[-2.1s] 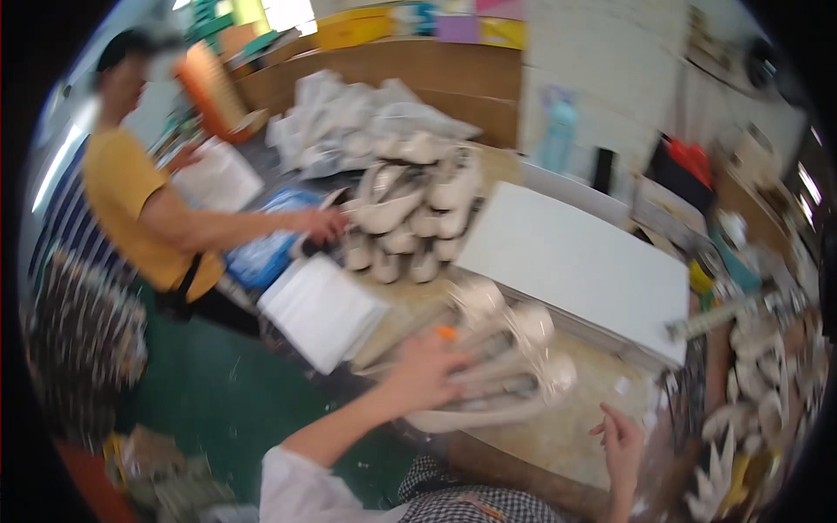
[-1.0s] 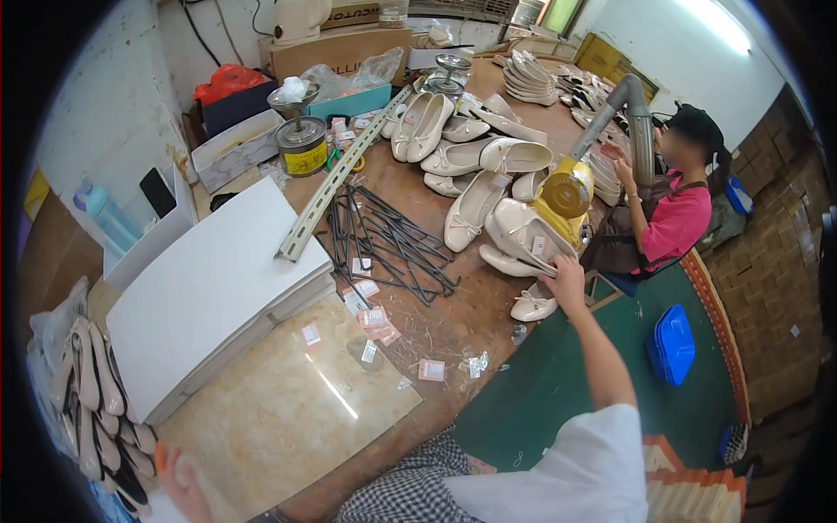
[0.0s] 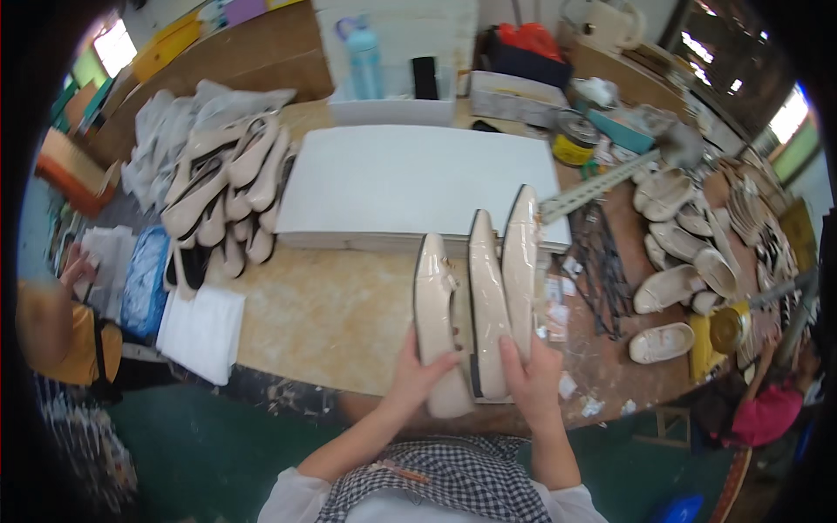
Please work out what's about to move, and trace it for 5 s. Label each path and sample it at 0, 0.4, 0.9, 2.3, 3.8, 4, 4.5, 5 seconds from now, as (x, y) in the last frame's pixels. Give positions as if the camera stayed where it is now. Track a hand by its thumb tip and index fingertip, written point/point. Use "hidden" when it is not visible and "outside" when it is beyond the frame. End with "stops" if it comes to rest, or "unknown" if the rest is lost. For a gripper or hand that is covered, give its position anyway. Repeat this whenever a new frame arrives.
cream ballet flat with bow: (438, 327) (350, 345) stops
cream ballet flat with bow: (488, 307) (409, 333) (409, 333) (409, 333) (408, 326) (406, 317) (408, 325) (408, 325)
cream ballet flat with bow: (522, 272) (499, 298) (471, 332) (467, 318) (451, 317) stops
white tissue paper sheet: hidden (393, 190) (402, 178) (469, 313) hidden hidden (463, 303) (463, 303)
white tissue paper sheet: hidden hidden hidden (415, 184) (408, 315) (403, 301) stops
white tissue paper sheet: hidden hidden hidden hidden (404, 189) (404, 189) (411, 187) (441, 335)
left hand: (450, 355)/(423, 315) (339, 340)/(305, 303) (426, 203)/(420, 184) (480, 348)/(469, 314) (457, 403)/(438, 370) (442, 383)/(422, 363) (423, 209)/(425, 179) (464, 397)/(462, 383)
right hand: (499, 342)/(510, 331) (482, 360)/(493, 368) (536, 359)/(538, 327) (474, 308)/(482, 274) (414, 315)/(409, 287) (413, 295)/(412, 261) (465, 339)/(469, 302) (500, 323)/(489, 301)

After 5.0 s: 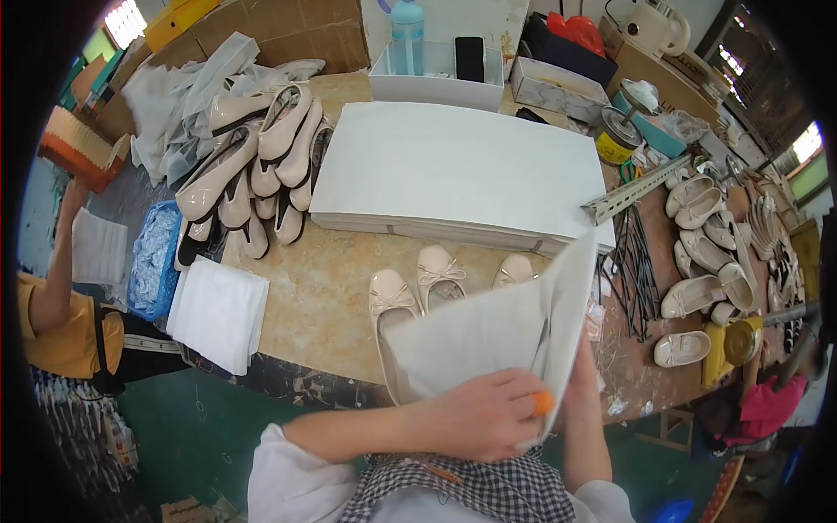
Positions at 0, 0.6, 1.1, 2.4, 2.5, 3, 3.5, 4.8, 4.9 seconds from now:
cream ballet flat with bow: (394, 316) (394, 316) (389, 319) (422, 281) (433, 278) (420, 284) (335, 291) (319, 302) (319, 302)
cream ballet flat with bow: (442, 281) (442, 281) (442, 281) (442, 281) (442, 281) (442, 281) (442, 281) (412, 282) (406, 278)
white tissue paper sheet: (445, 292) (445, 292) (445, 292) (445, 292) (445, 292) (445, 292) (445, 292) (409, 241) (404, 239)
white tissue paper sheet: (504, 333) (466, 280) (393, 323) (414, 244) (429, 242) (419, 252) hidden hidden hidden
black plastic shoe stick: hidden hidden hidden (646, 296) (523, 288) (445, 261) hidden (312, 305) (312, 305)
black plastic shoe stick: hidden hidden hidden hidden hidden hidden (641, 274) (501, 273) (456, 289)
left hand: (523, 398)/(523, 384) (411, 336)/(412, 315) (463, 404)/(439, 368) (380, 291)/(444, 294) (394, 293)/(437, 288) (402, 317)/(418, 285) (332, 318)/(310, 293) (366, 304)/(414, 289) (378, 299)/(405, 280)
right hand: (557, 324)/(543, 300) (424, 345)/(425, 301) (401, 335)/(395, 307) (644, 311)/(648, 311) (544, 335)/(542, 305) (461, 303)/(460, 276) (639, 285)/(641, 286) (513, 326)/(508, 297) (484, 347)/(478, 312)

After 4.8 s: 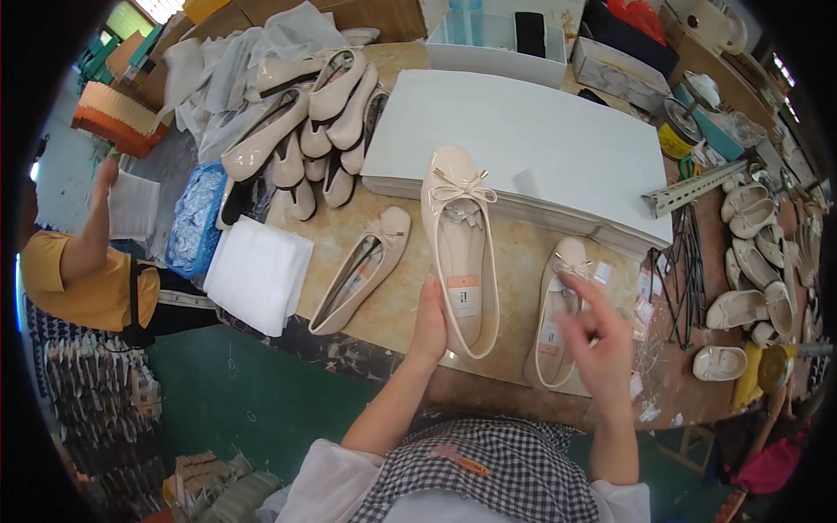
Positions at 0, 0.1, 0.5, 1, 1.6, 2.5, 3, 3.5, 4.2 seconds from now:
cream ballet flat with bow: (362, 271) (362, 271) (362, 271) (362, 271) (362, 271) (355, 267) (220, 73) hidden hidden
cream ballet flat with bow: (462, 255) (457, 250) (462, 262) (418, 267) (402, 281) (412, 272) (274, 62) hidden hidden
cream ballet flat with bow: (557, 314) (557, 314) (557, 314) (557, 314) (499, 267) (456, 304) (318, 45) hidden hidden
cream ballet flat with bow: (719, 363) (719, 363) (719, 363) (719, 363) (719, 363) (719, 363) (719, 363) (721, 377) (549, 218)
white tissue paper sheet: (565, 284) (565, 284) (565, 284) (565, 284) (493, 234) hidden hidden hidden hidden
black plastic shoe stick: (556, 255) (508, 267) (491, 245) (442, 265) (393, 284) hidden hidden hidden hidden
black plastic shoe stick: hidden hidden hidden (684, 260) (573, 282) (460, 311) hidden hidden hidden
left hand: (412, 274)/(463, 264) (425, 270)/(455, 253) (440, 297)/(461, 263) (435, 294)/(415, 257) (469, 289)/(488, 277) (439, 317)/(425, 275) (263, 107)/(258, 99) (430, 49)/(435, 27) (550, 273)/(525, 203)
right hand: (563, 313)/(561, 281) (531, 332)/(529, 293) (501, 295)/(507, 257) (686, 257)/(684, 262) (581, 334)/(583, 305) (562, 319)/(560, 289) (622, 344)/(620, 327) (704, 389)/(710, 378) (781, 309)/(785, 297)

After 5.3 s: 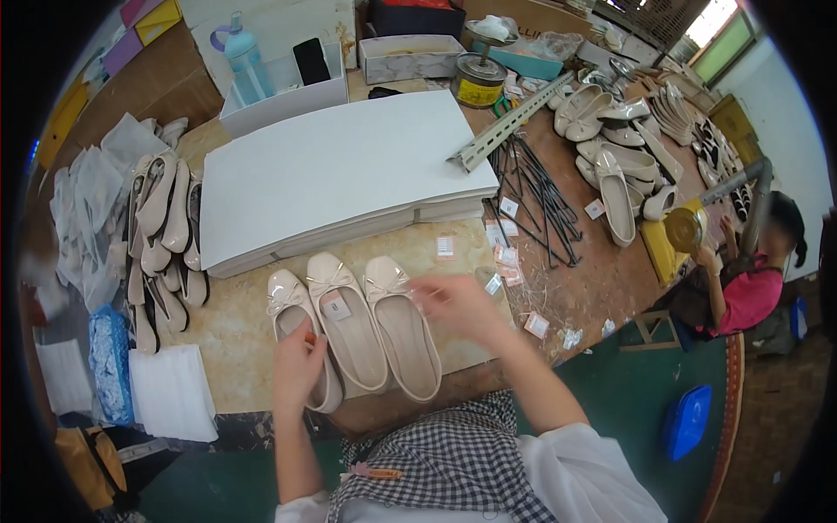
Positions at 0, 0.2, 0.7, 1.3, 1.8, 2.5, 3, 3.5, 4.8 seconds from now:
small white and pink size tag: (445, 246) (445, 246) (444, 252) (449, 305) (423, 311) hidden hidden hidden (421, 345)
left hand: (316, 341)/(312, 329) (370, 286)/(371, 269) (446, 268)/(437, 255) (440, 311)/(443, 297) (423, 326)/(422, 308) (411, 382)/(401, 371) unknown
right hand: (423, 296)/(416, 281) (538, 257)/(534, 251) (601, 257)/(599, 253) (586, 234)/(582, 235) (438, 317)/(441, 311) (426, 364)/(415, 354) (405, 344)/(400, 341) (405, 352)/(405, 351) (409, 343)/(405, 338)

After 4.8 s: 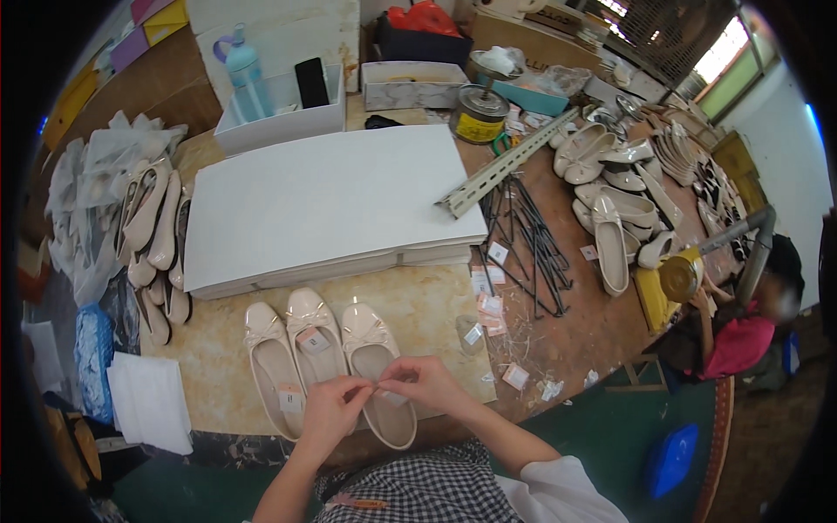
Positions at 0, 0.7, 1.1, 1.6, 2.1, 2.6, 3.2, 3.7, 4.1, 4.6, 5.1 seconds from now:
cream ballet flat with bow: (318, 346) (318, 346) (318, 346) (318, 346) (318, 346) (318, 346) (318, 346) (318, 346) (318, 346) (318, 346) (298, 355)
cream ballet flat with bow: (378, 373) (383, 373) (378, 381) (378, 381) (375, 358) (374, 357) (378, 355) (358, 345) stops
white tissue paper sheet: (327, 203) (327, 203) (338, 231) (350, 413) (372, 364) (375, 355) (366, 337) stops
white tissue paper sheet: hidden hidden hidden (308, 206) (308, 206) (308, 206) (308, 206) (378, 362) (336, 410) (335, 350) (300, 338)
small white and pink size tag: (392, 395) (376, 398) (365, 401) stops
left hand: (367, 391)/(367, 384) (348, 285)/(345, 248) (378, 304)/(373, 290) (357, 366)/(356, 348) (427, 435)/(404, 400) (413, 432)/(383, 391) (342, 270)/(327, 227) (421, 438)/(414, 423) (333, 366)/(322, 334) (305, 367)/(295, 362) (384, 415)/(375, 410)
right hand: (384, 385)/(381, 379) (398, 421)/(385, 405) (444, 350)/(444, 315) (385, 419)/(360, 368) (381, 363)/(366, 332) (375, 335)/(367, 292) (384, 323)/(373, 283) (421, 356)/(406, 336) (364, 402)/(350, 358) (350, 350)/(345, 335) (311, 328)/(299, 299)

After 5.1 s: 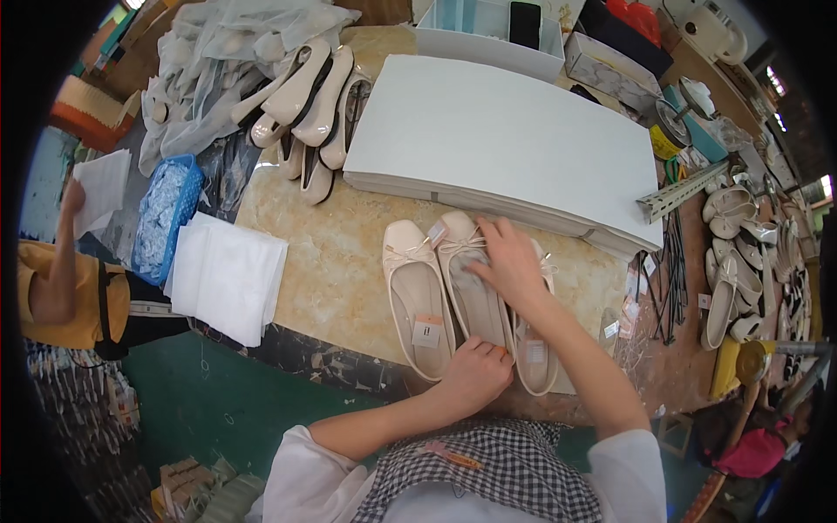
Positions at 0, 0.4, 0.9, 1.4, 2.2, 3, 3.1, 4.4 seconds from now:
cream ballet flat with bow: (417, 298) (417, 298) (417, 298) (415, 284) (430, 309) (468, 251) (466, 251) (334, 290)
white tissue paper sheet: (504, 135) (499, 133) (531, 382) (422, 310) (441, 279) (468, 202) (466, 202) hidden
black plastic shoe stick: hidden hidden hidden hidden hidden (500, 263) (496, 262) (326, 292)
left hand: (504, 374)/(498, 365) (515, 141)/(512, 110) (526, 354)/(531, 341) (468, 366)/(450, 332) (409, 344)/(408, 305) (417, 272)/(453, 255) (415, 273)/(450, 255) (417, 299)/(401, 266)
right hand: (471, 262)/(471, 228) (538, 301)/(544, 266) (542, 330)/(518, 308) (434, 305)/(426, 281) (452, 284)/(462, 219) (540, 330)/(533, 295) (535, 326)/(527, 293) (657, 313)/(663, 313)

